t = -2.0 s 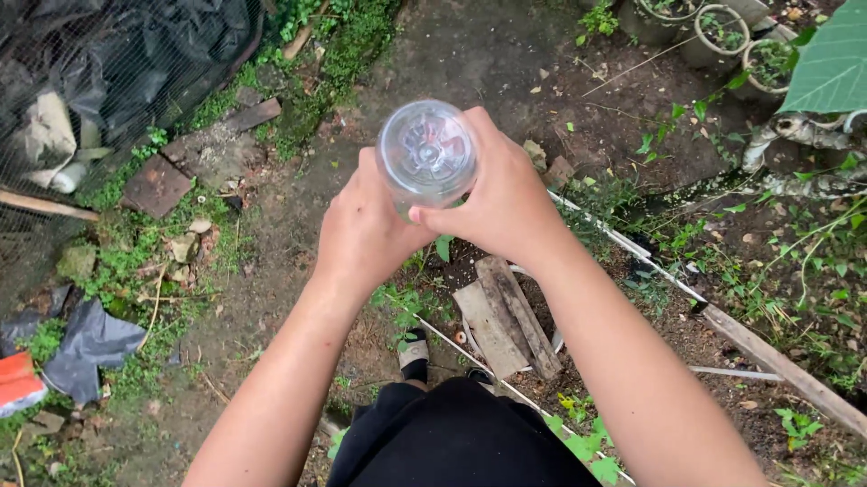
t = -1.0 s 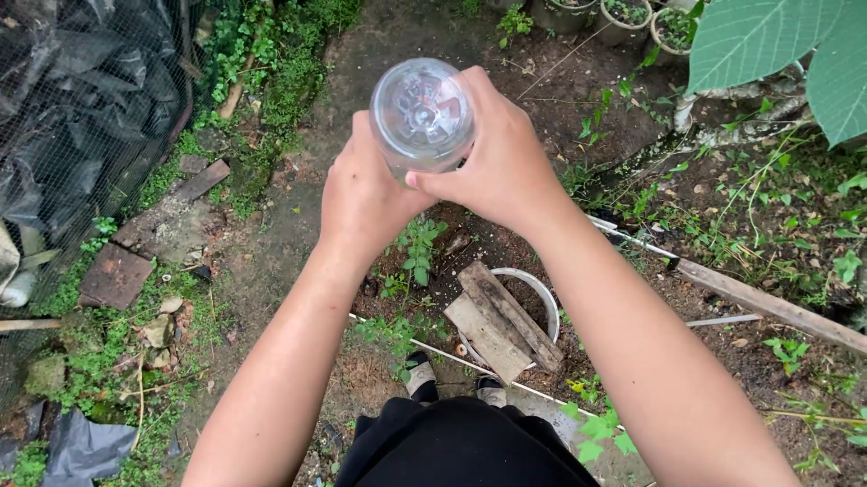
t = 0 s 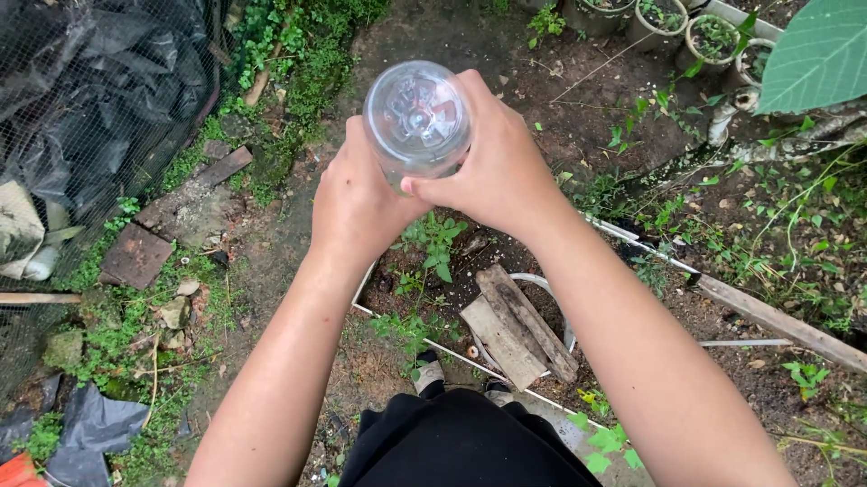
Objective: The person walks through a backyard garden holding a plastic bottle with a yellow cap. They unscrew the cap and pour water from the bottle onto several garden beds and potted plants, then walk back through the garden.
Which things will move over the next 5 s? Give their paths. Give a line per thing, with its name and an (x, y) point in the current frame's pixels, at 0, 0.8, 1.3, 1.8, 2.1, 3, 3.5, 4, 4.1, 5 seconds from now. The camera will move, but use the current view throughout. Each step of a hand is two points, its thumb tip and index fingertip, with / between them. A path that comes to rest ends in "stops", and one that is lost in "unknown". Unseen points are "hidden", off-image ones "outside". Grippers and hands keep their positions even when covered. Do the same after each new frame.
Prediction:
clear plastic bottle with yellow cap: (417, 129) (462, 93) (530, 59) (560, 32) (566, 30) (574, 21) (580, 26) (666, 60) (688, 70) (828, 114)
left hand: (429, 182)/(382, 124) (478, 149)/(433, 92) (527, 128)/(497, 54) (548, 95)/(530, 33) (551, 90)/(535, 25) (551, 83)/(540, 17) (558, 89)/(540, 26) (629, 118)/(615, 61) (655, 130)/(633, 76) (769, 175)/(766, 106)
right hand: (413, 186)/(434, 101) (450, 152)/(478, 69) (505, 120)/(545, 19) (541, 87)/outside (545, 81)/outside (553, 71)/outside (558, 81)/outside (637, 110)/(705, 13) (659, 121)/(730, 24) (775, 166)/outside

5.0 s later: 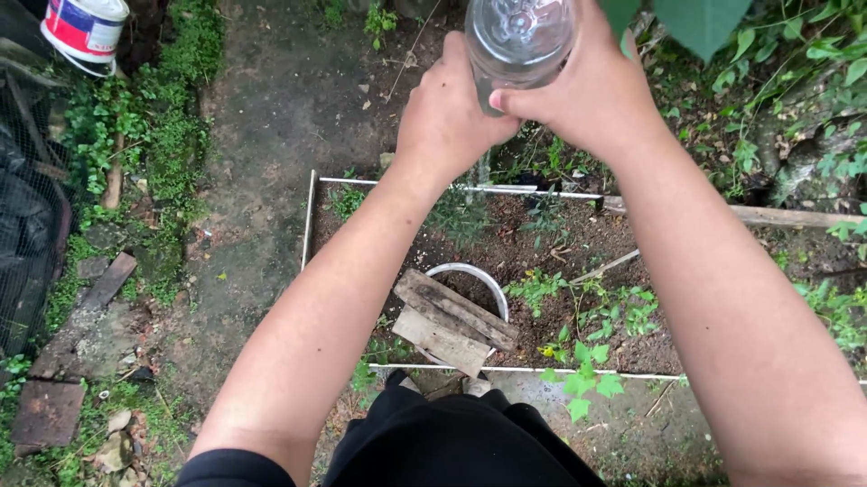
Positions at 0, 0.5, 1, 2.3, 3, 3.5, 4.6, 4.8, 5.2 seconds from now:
clear plastic bottle with yellow cap: (516, 46) (486, 63) (440, 71) (665, 116) (748, 124) (760, 116) (745, 226) (736, 249) (688, 328)
left hand: (508, 115)/(470, 56) (477, 134)/(435, 74) (436, 143)/(390, 88) (639, 172)/(618, 120) (702, 168)/(707, 102) (693, 157)/(705, 99) (701, 258)/(679, 217) (684, 272)/(679, 228) (693, 293)/(672, 306)
right hand: (501, 106)/outside (476, 128)/(516, 5) (437, 139)/(460, 12) (651, 169)/(701, 98) (724, 169)/(797, 104) (722, 164)/(808, 92) (729, 263)/(780, 204) (725, 286)/(774, 232) (664, 396)/(677, 370)

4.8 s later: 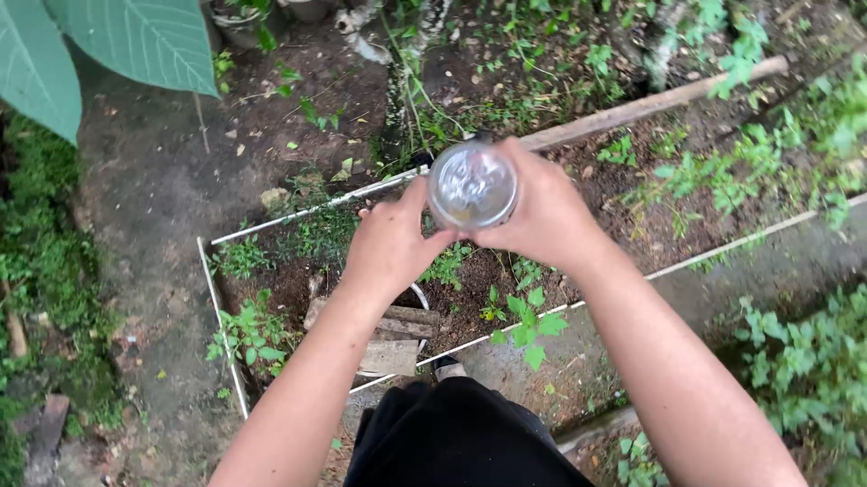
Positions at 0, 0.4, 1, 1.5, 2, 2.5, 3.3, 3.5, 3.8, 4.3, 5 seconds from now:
clear plastic bottle with yellow cap: (471, 189) (470, 280) (718, 361) outside outside outside outside outside outside outside outside
left hand: (446, 227)/(431, 186) (447, 248)/(476, 257) (712, 392)/(714, 334) outside outside outside outside outside outside outside outside
right hand: (463, 232)/(484, 163) (471, 354)/(454, 330) (683, 402)/(730, 365) outside outside outside outside outside outside outside outside

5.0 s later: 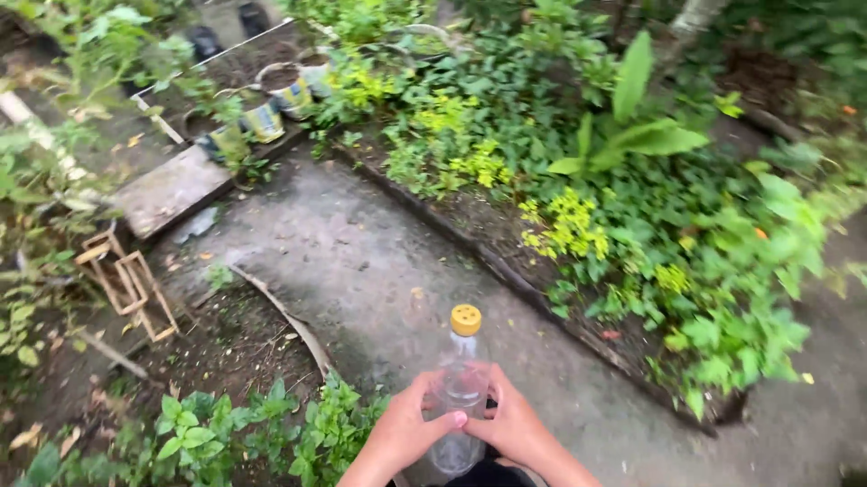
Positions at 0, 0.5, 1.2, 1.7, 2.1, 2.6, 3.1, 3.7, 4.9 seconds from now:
clear plastic bottle with yellow cap: (459, 392) (447, 281) (318, 173) (301, 139) (246, 100) (141, 59) (74, 43) outside outside
left hand: (457, 423)/(448, 380) (452, 303)/(433, 280) (322, 185)/(307, 182) (302, 147)/(293, 148) (253, 109)/(239, 108) (147, 62)/(133, 64) (79, 41)/(68, 49) outside outside
right hand: (462, 427)/(468, 369) (460, 305)/(446, 267) (323, 195)/(326, 176) (306, 152)/(304, 137) (254, 105)/(244, 93) (151, 65)/(140, 52) (82, 44)/(70, 34) outside outside

